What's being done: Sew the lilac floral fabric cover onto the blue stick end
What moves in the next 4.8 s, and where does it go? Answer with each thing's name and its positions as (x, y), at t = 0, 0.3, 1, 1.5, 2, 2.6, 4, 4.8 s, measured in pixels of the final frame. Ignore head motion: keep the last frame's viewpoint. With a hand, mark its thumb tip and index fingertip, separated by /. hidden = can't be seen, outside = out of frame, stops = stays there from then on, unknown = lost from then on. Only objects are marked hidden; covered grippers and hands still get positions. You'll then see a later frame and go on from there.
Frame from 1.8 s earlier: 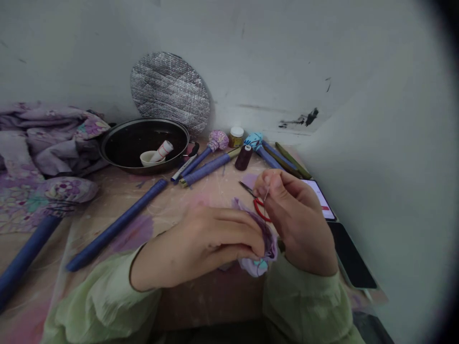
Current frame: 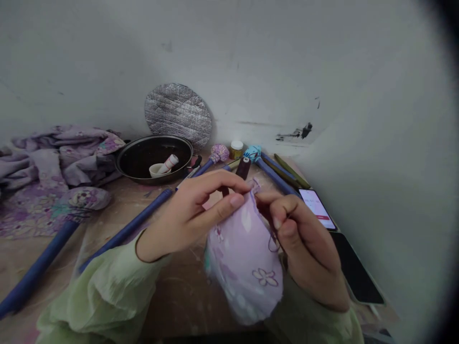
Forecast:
round lilac floral fabric cover: (245, 256) (232, 226) (236, 222) (234, 218) (243, 222) (233, 213) (234, 217) (241, 219)
sewing needle with dark thread: (275, 232) (281, 228) (299, 197) (304, 199) (353, 199) (257, 212) (245, 224) (247, 226)
left hand: (243, 196)/(250, 194) (259, 225)/(253, 191) (239, 220)/(260, 195) (250, 201)/(248, 192) (240, 200)/(237, 195) (235, 199)/(237, 195) (237, 207)/(240, 204) (238, 223)/(246, 218)
right hand: (281, 216)/(272, 231) (279, 220)/(271, 226) (298, 191)/(289, 208) (305, 188)/(293, 202) (365, 184)/(351, 196) (254, 219)/(252, 207) (246, 224)/(251, 220) (246, 227)/(264, 224)

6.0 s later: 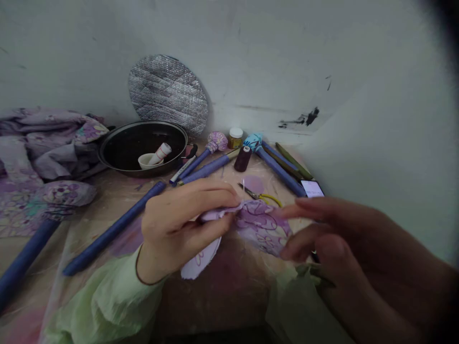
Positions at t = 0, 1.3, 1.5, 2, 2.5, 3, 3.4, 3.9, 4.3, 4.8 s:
round lilac floral fabric cover: (244, 225) (246, 247) (248, 251) (247, 251) (247, 251) (237, 235) (229, 239) (219, 238) (222, 226) (226, 223)
sewing needle with dark thread: (244, 188) (276, 174) (274, 170) (280, 170) (283, 167) (281, 206) (286, 206) (286, 217) (296, 219) (345, 190)
left hand: (232, 209)/(244, 211) (241, 239)/(255, 246) (244, 243)/(254, 249) (245, 243)/(255, 249) (248, 241)/(253, 245) (238, 211)/(240, 203) (227, 194)/(209, 212) (222, 198)/(227, 193) (229, 200)/(240, 201) (229, 194)/(237, 190)
right hand: (307, 237)/(295, 207) (271, 163)/(274, 177) (272, 162)/(276, 172) (266, 163)/(278, 169) (277, 161)/(278, 171) (287, 190)/(284, 204) (292, 193)/(285, 205) (290, 204)/(281, 219) (305, 210)/(293, 221) (328, 192)/(317, 203)

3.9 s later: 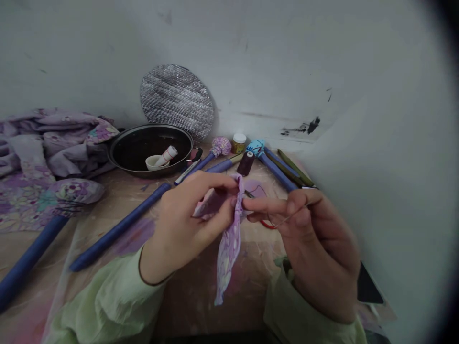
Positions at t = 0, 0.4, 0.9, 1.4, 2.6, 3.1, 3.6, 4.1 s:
round lilac floral fabric cover: (229, 234) (231, 223) (234, 221) (229, 231) (236, 236) (236, 235) (242, 229) (246, 216)
sewing needle with dark thread: (291, 216) (301, 217) (344, 194) (384, 198) (256, 210) (257, 208) (258, 221) (264, 227)
left hand: (231, 198)/(236, 194) (239, 201)/(249, 201) (237, 195)/(245, 192) (242, 197)/(241, 189) (250, 207)/(250, 202) (248, 208)/(253, 205) (250, 217)/(262, 224) (250, 235)/(266, 232)
right hand: (296, 205)/(287, 217) (308, 210)/(298, 219) (330, 196)/(319, 205) (384, 191)/(379, 196) (256, 215)/(251, 219) (256, 211)/(253, 213) (259, 217)/(257, 228) (260, 220)/(259, 230)

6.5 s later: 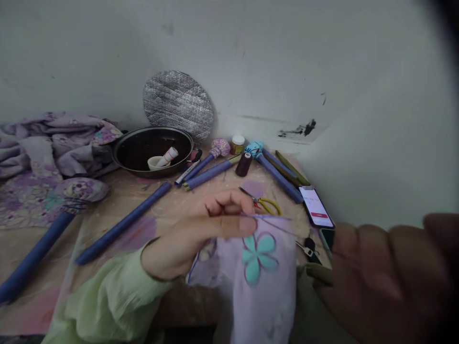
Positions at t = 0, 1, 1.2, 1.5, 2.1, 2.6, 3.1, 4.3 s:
round lilac floral fabric cover: (255, 277) (213, 276) stops
sewing needle with dark thread: hidden (232, 199) (229, 201) (228, 201) (233, 197) (225, 197) (220, 199) (218, 195)
left hand: (260, 224)/(245, 219) (224, 230)/(224, 227) (222, 234)/(224, 229) (223, 208)/(225, 201) (222, 204)/(223, 200) (221, 197)/(222, 195) (219, 195)/(220, 193) (217, 191)/(218, 189)
right hand: (447, 228)/(418, 240) (227, 190)/(228, 185) (225, 192)/(226, 187) (227, 190)/(227, 187) (235, 186)/(235, 183) (231, 188)/(230, 185) (275, 192)/(276, 187) (260, 211)/(261, 205)

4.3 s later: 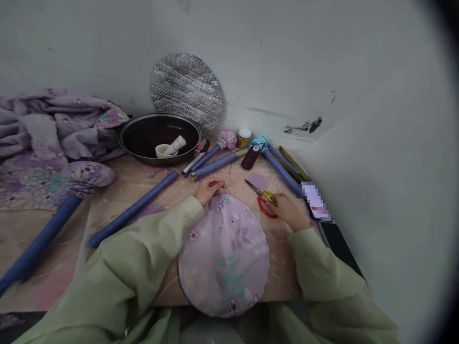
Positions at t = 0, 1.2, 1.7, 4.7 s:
sewing needle with dark thread: (224, 185) (229, 186) (235, 186) (225, 192)
left hand: (224, 181)/(225, 179) (229, 189)/(230, 185) unknown
right hand: (264, 202)/(265, 197) (230, 175)/(226, 175) (237, 175)/(235, 173) (223, 197)/(221, 192)

